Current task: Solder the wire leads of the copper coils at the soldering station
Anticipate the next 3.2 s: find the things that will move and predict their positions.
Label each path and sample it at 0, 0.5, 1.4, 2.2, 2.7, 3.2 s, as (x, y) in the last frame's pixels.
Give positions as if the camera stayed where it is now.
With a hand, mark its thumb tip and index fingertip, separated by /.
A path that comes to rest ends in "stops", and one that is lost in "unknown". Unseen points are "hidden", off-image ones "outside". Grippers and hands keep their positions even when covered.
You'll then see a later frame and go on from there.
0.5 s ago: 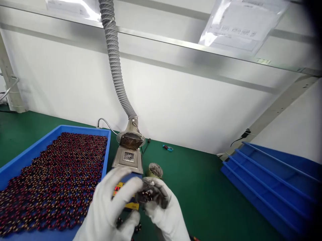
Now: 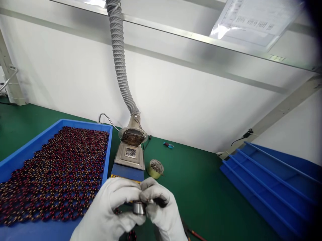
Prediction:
copper-wound coil with metal ring: (139, 208) (136, 199) (138, 201) (127, 193) (131, 214) (134, 200)
left hand: (135, 210)/(144, 198) (132, 200)/(139, 190) (135, 218)/(141, 195) (122, 198)/(128, 182) (132, 196)/(136, 184) (129, 190)/(130, 184)
right hand: (140, 208)/(142, 204) (138, 197)/(136, 184) (143, 193)/(133, 188) (134, 194)/(131, 181) (125, 206)/(129, 216) (128, 205)/(138, 210)

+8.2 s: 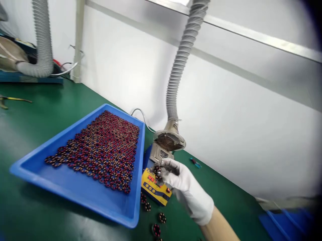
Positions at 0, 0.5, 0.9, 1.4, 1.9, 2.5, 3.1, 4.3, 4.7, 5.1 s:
copper-wound coil with metal ring: (159, 172) (61, 176) hidden hidden hidden hidden hidden hidden hidden hidden
copper-wound coil with metal ring: hidden hidden hidden hidden (223, 208) (199, 200) (199, 201) (196, 194) (201, 199) (202, 200)
right hand: (156, 174)/(156, 166) (59, 177)/(58, 179) (108, 159)/(102, 152) outside (229, 208)/(212, 194) (205, 204)/(198, 193) (217, 203)/(208, 191) (205, 199)/(195, 186) (209, 195)/(193, 186) (207, 194)/(196, 188)

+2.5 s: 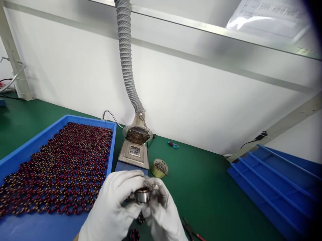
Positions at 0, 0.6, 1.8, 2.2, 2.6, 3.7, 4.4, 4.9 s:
copper-wound coil with metal ring: (142, 195) (140, 198) (138, 190) (144, 193) (143, 195) (136, 191) (137, 199) (138, 191)
left hand: (134, 195)/(144, 182) (131, 194)/(143, 184) (120, 187)/(126, 179) (138, 197)/(142, 184) (138, 195)/(142, 188) (135, 198)/(131, 194) (133, 193)/(130, 198) (132, 206)/(136, 184)
right hand: (146, 197)/(144, 186) (155, 192)/(152, 181) (143, 193)/(140, 181) (150, 186)/(138, 181) (149, 185)/(142, 182) (142, 186)/(134, 183) (137, 189)/(134, 186) (140, 184)/(135, 179)

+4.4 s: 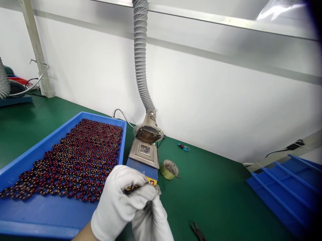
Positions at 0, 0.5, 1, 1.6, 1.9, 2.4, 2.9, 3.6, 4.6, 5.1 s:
copper-wound coil with metal ring: (149, 195) (151, 187) (147, 192) (147, 193) (147, 193) (161, 199) (152, 189) (149, 193) (155, 196) (158, 194)
left hand: (148, 188)/(145, 192) (145, 201)/(150, 180) (143, 198)/(150, 185) (145, 199)/(148, 194) (151, 208)/(146, 180) (155, 202)/(150, 189) (136, 193)/(138, 178) (140, 193)/(149, 186) (137, 174)/(139, 164) (142, 175)/(141, 165)
right hand: (149, 186)/(146, 183) (152, 181)/(146, 176) (152, 195)/(151, 179) (148, 196)/(142, 183) (148, 196)/(150, 183) (161, 186)/(156, 182) (151, 192)/(150, 181) (152, 189)/(148, 181) (146, 198)/(157, 194) (154, 193)/(158, 196)

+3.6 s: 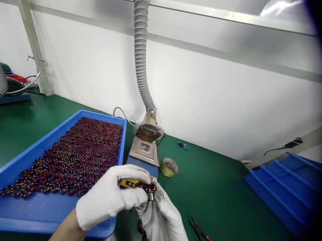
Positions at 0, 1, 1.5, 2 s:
copper-wound coil with metal ring: (150, 190) (156, 193) (159, 191) (151, 192)
left hand: (142, 191)/(151, 183) (138, 172)/(140, 162) (143, 173)/(143, 163) (147, 176)/(145, 164)
right hand: (153, 186)/(149, 179) (147, 195)/(158, 192) (155, 190)/(159, 194) (148, 195)/(152, 198)

